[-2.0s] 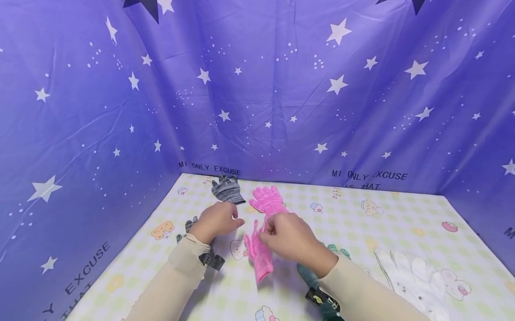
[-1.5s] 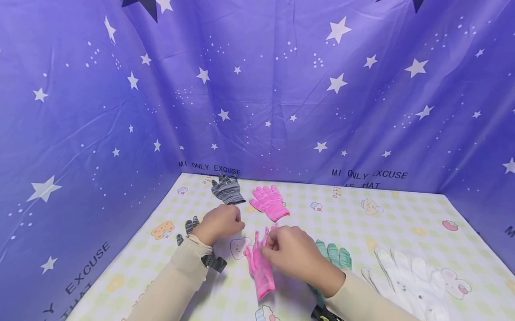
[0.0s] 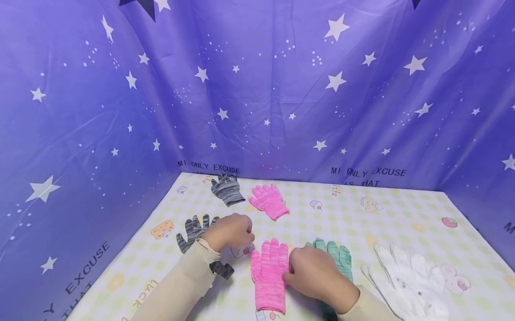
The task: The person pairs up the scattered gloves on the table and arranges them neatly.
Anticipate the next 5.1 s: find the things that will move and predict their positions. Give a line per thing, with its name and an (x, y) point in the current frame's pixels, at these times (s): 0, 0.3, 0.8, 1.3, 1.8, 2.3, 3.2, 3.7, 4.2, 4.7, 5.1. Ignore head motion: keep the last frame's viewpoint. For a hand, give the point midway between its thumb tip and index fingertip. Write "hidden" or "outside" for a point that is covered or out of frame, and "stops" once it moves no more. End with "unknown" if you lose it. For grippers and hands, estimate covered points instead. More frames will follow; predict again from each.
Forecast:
left hand: (254, 240) (255, 241) (262, 231) (267, 220) (267, 214) (265, 209) (267, 212) (267, 213) (266, 214) (264, 214) (259, 211)
right hand: (297, 280) (296, 282) (294, 263) (293, 231) (286, 216) (286, 209) (285, 205) (287, 204) stops

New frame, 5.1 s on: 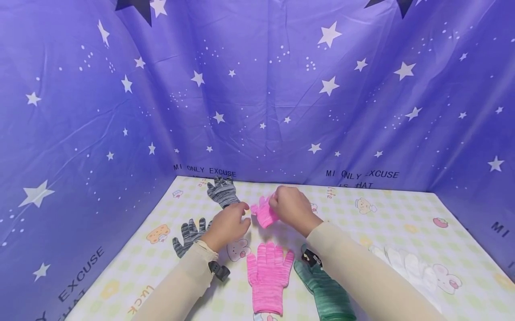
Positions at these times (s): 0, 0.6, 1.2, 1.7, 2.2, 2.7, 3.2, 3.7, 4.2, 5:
pink knit glove: (265, 212) (263, 220) (265, 230) (265, 239) (268, 250) (268, 256) (267, 261) (265, 266) (267, 270) (266, 276)
left hand: (256, 214) (252, 214) (251, 214) (251, 221) (251, 227) (250, 247) (254, 250) (251, 256) (252, 259) (251, 265)
right hand: (285, 204) (284, 211) (284, 219) (284, 229) (286, 238) (287, 244) (287, 252) (288, 270) (287, 272) (287, 285)

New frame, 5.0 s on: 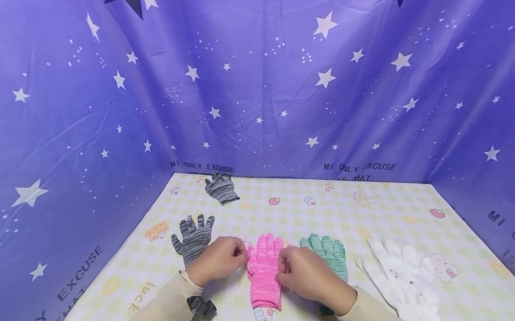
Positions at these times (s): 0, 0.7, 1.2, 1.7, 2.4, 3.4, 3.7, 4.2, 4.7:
pink knit glove: (266, 270) (267, 272) (272, 270) (275, 269) (278, 269) (274, 273) (275, 273) (265, 269) (265, 269)
left hand: (250, 259) (263, 263) (270, 275) (267, 275) (267, 274) (268, 275) (268, 272) (258, 253) (244, 243)
right hand: (286, 278) (283, 282) (281, 286) (282, 287) (284, 287) (283, 286) (284, 281) (273, 256) (259, 230)

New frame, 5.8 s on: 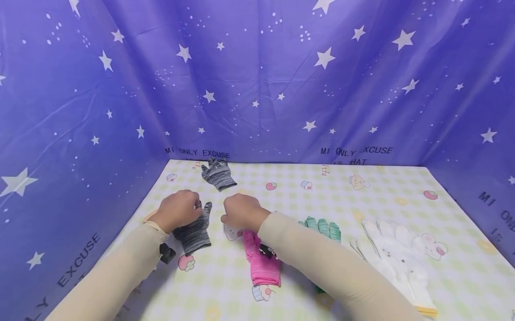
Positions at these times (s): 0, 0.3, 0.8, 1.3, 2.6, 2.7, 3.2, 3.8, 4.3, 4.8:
gray striped glove: (192, 230) (192, 230) (191, 229) (191, 228) (196, 233) (197, 234) (195, 242) (186, 247) stops
left hand: (203, 210) (197, 206) (190, 204) (186, 203) (181, 202) (181, 202) (180, 204) (182, 207) (189, 213) (189, 223)
right hand: (233, 219) (225, 222) (214, 226) (211, 227) (215, 234) (216, 235) (216, 245) (205, 253) stops

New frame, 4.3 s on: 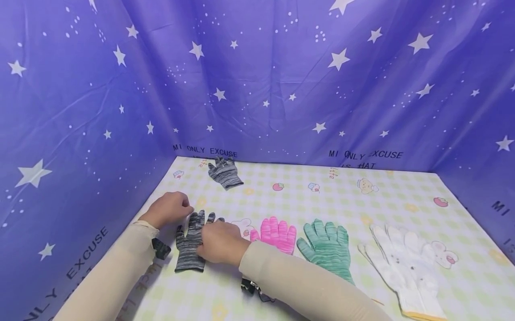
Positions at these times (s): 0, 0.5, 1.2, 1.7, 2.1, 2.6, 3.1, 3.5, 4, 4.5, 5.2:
gray striped glove: (226, 173) (226, 173) (226, 173) (226, 173) (226, 173) (226, 173) (223, 174) (227, 176) (224, 179) (222, 189) (227, 208)
left hand: (196, 211) (195, 220) (194, 221) (190, 215) (184, 208) (185, 209) (186, 209) (187, 208) (188, 209) (193, 218) (192, 222)
right hand: (211, 251) (210, 251) (220, 221) (234, 194) (239, 186) (243, 182) (243, 183) (241, 179) (240, 179) (239, 187) (243, 206)

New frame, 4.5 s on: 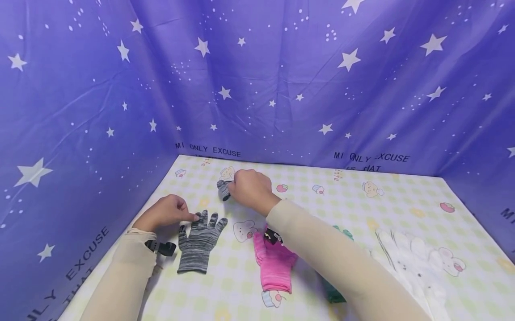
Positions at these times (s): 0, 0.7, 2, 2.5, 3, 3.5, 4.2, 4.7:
gray striped glove: (225, 190) (231, 210) (234, 238) (233, 245) (232, 245) (233, 246) (232, 246) (224, 244)
left hand: (196, 219) (194, 223) (195, 222) (196, 222) (198, 223) (191, 216) (187, 208) (182, 206)
right hand: (243, 188) (248, 209) (250, 258) (247, 270) (244, 274) (246, 264) (251, 254) (247, 235)

